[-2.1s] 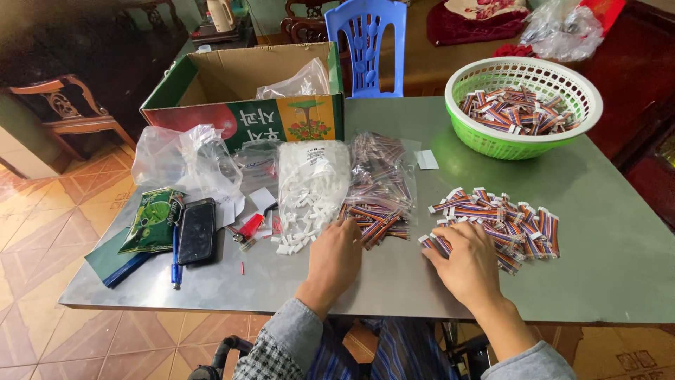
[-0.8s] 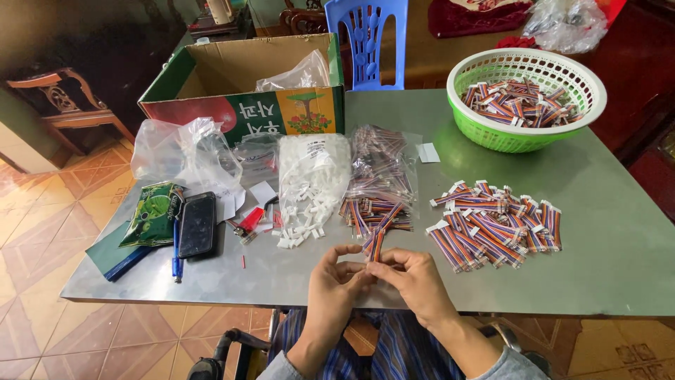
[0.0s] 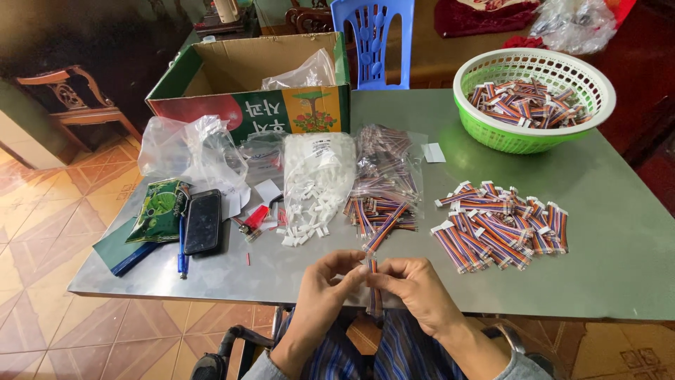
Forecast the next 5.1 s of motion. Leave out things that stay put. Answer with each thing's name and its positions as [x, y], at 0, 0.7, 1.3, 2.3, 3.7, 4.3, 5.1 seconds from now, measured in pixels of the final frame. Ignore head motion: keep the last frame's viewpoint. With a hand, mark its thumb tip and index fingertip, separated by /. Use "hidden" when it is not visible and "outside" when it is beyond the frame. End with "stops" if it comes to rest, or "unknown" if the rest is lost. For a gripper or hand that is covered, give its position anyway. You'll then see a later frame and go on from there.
striped ribbon cable: [373, 287] [371, 272] [387, 257] [388, 262] [385, 265] stops
small white plastic connector: hidden hidden hidden [353, 257] [370, 261] [369, 265] [369, 266]
left hand: [366, 268]/[367, 260] [365, 261]/[364, 271] [331, 241]/[331, 228] [358, 260]/[358, 254] [365, 258]/[373, 251] [368, 268]/[373, 257] [365, 267]/[374, 258]
right hand: [364, 275]/[373, 294] [367, 272]/[363, 273] [383, 259]/[382, 268] [380, 260]/[382, 273] [378, 263]/[381, 279] [377, 270]/[381, 284] [374, 269]/[376, 281]

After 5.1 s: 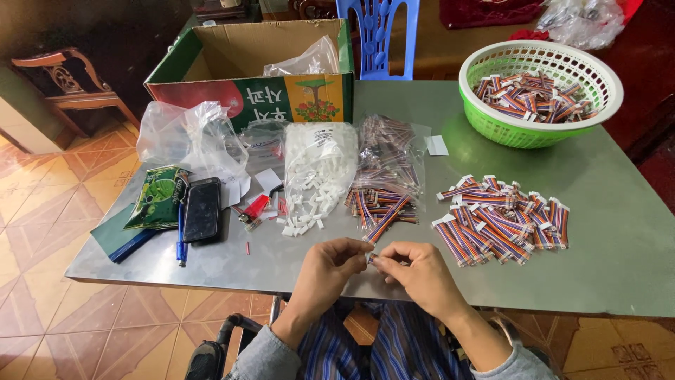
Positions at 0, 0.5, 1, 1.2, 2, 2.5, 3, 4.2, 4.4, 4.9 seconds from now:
striped ribbon cable: [384, 261] [382, 257] [382, 259] [381, 259] [382, 258] [381, 258] [405, 252] [449, 240] stops
small white plastic connector: [369, 258] [367, 252] [368, 253] [367, 253] [368, 252] [380, 247] [390, 243] [438, 218] stops
striped ribbon cable: [386, 220] [386, 220] [386, 220] [386, 220] [386, 220] [386, 220] [386, 220] [392, 241] [387, 258] [372, 280]
left hand: [365, 258]/[374, 249] [362, 249]/[368, 258] [363, 250]/[368, 261] [361, 249]/[365, 264] [364, 248]/[362, 267] [364, 246]/[364, 264] [372, 244]/[369, 244] [386, 259]/[373, 235] [381, 274]/[370, 247] [370, 261]/[370, 259]
right hand: [375, 260]/[376, 272] [371, 258]/[371, 270] [372, 260]/[374, 269] [370, 261]/[370, 264] [368, 262]/[371, 271] [371, 260]/[374, 271] [392, 251]/[396, 262] [382, 257]/[382, 261] [378, 256]/[376, 261] [363, 273]/[366, 281]

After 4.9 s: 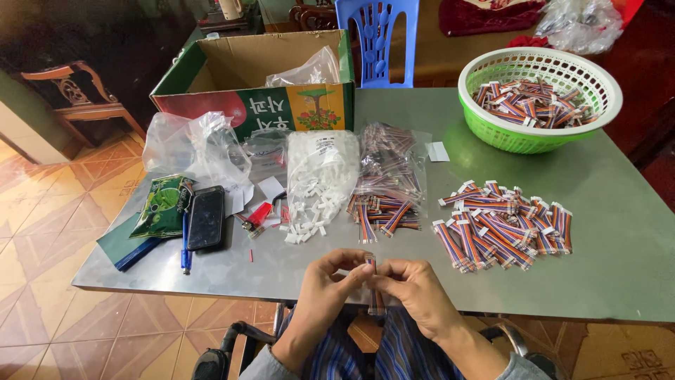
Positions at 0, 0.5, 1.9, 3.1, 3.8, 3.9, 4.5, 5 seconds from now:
striped ribbon cable: [373, 285] [383, 293] [389, 259] [385, 266] stops
small white plastic connector: hidden hidden [363, 253] [370, 262] stops
right hand: [365, 278]/[368, 286] [368, 283]/[371, 292] [384, 256]/[384, 268] [380, 265]/[385, 281] [383, 271]/[383, 281] [380, 270]/[387, 284] [380, 266]/[379, 278] [378, 266]/[382, 280]

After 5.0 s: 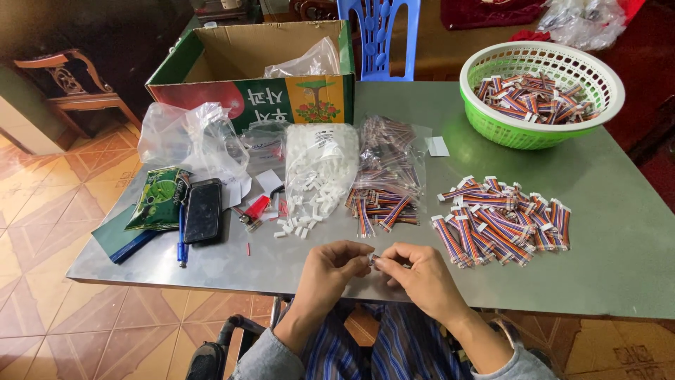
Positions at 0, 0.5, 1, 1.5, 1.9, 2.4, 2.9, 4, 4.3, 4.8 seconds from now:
striped ribbon cable: [384, 263] [385, 261] [382, 263] [381, 261] [384, 261] [384, 259] [449, 237] stops
small white plastic connector: [371, 259] [370, 257] [370, 258] hidden hidden hidden [441, 218] stops
striped ribbon cable: [394, 213] [394, 213] [394, 213] [394, 213] [394, 213] [394, 213] [394, 213] [390, 246] [386, 269] [376, 289]
left hand: [368, 260]/[373, 251] [367, 256]/[372, 249] [368, 253]/[371, 268] [366, 249]/[367, 266] [369, 249]/[369, 266] [369, 246]/[368, 263] [348, 230]/[362, 211] [384, 263]/[367, 249] [386, 290]/[370, 271] [375, 269]/[371, 274]
right hand: [376, 260]/[380, 275] [374, 263]/[375, 273] [372, 262]/[370, 273] [369, 263]/[372, 274] [371, 259]/[374, 274] [374, 258]/[381, 276] [450, 226]/[454, 238] [380, 259]/[378, 265] [379, 262]/[384, 267] [363, 279]/[380, 294]

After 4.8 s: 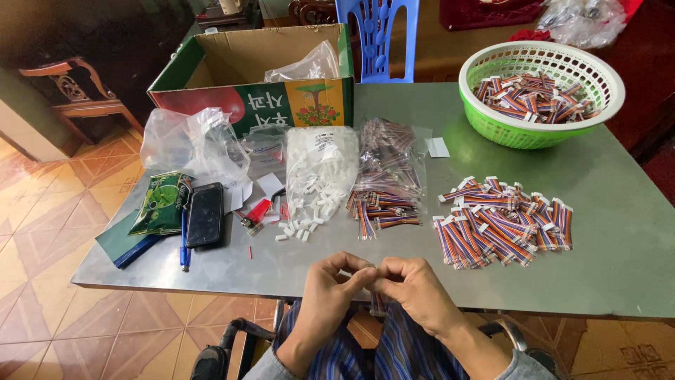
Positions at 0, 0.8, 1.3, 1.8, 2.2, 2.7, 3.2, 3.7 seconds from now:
striped ribbon cable: [377, 290] [379, 263] [386, 260] [388, 260] [386, 261] [389, 263] stops
small white plastic connector: hidden hidden hidden [361, 248] [368, 251] [371, 256] [375, 263] [373, 262]
left hand: [375, 270]/[371, 275] [348, 259]/[337, 245] [288, 242]/[286, 244] [363, 253]/[362, 247] [365, 250]/[370, 243] [367, 255]/[373, 248] [370, 267]/[376, 255] [370, 262]/[377, 255]
right hand: [364, 280]/[380, 295] [373, 264]/[372, 271] [381, 259]/[388, 274] [382, 260]/[379, 266] [381, 261]/[381, 271] [383, 262]/[387, 275] [382, 265]/[383, 278] [379, 266]/[382, 280]

